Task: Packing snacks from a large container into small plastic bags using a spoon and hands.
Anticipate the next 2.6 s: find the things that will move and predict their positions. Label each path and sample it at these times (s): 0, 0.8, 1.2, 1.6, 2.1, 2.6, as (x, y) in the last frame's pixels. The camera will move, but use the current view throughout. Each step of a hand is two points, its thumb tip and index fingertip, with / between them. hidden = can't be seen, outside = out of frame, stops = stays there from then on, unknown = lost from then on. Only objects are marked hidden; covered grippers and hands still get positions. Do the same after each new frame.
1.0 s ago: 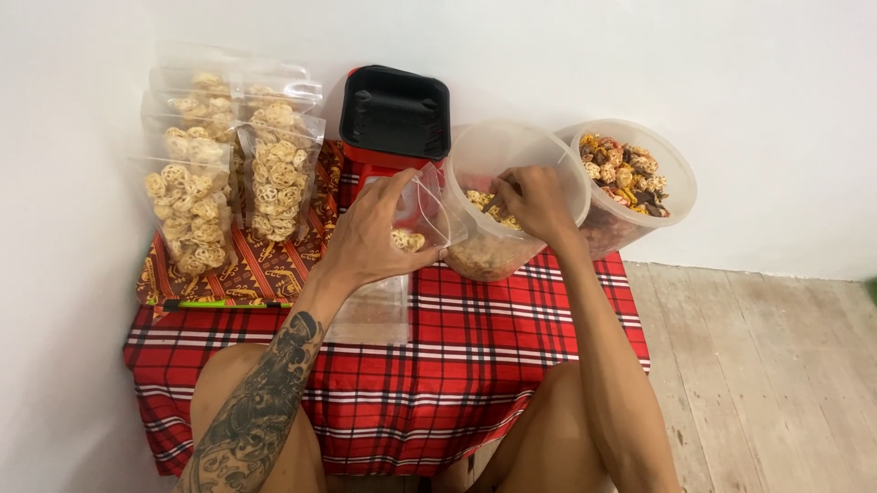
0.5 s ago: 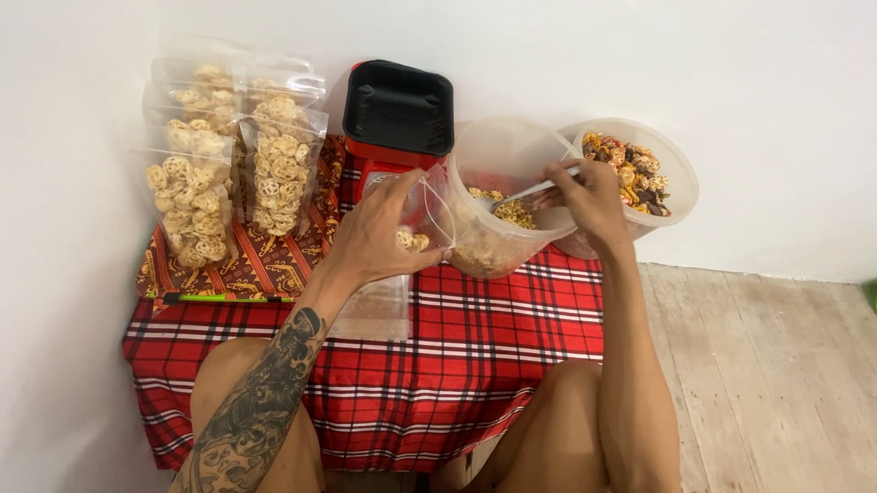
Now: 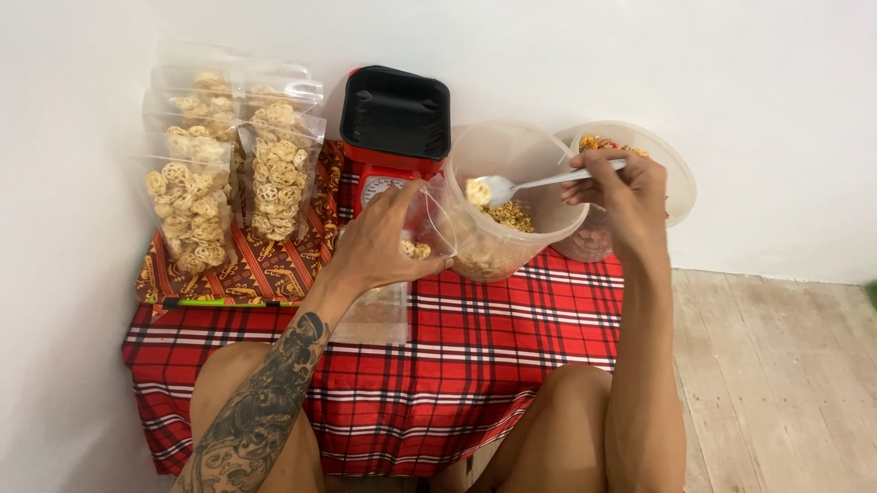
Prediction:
metal spoon: (543, 181) (525, 195) (507, 202) (517, 201) (547, 186) (466, 197)
right hand: (593, 157)/(578, 160) (554, 168)/(545, 175) (510, 194)/(505, 198) (529, 178)/(522, 184) (595, 161)/(583, 164) (489, 172)/(477, 177)

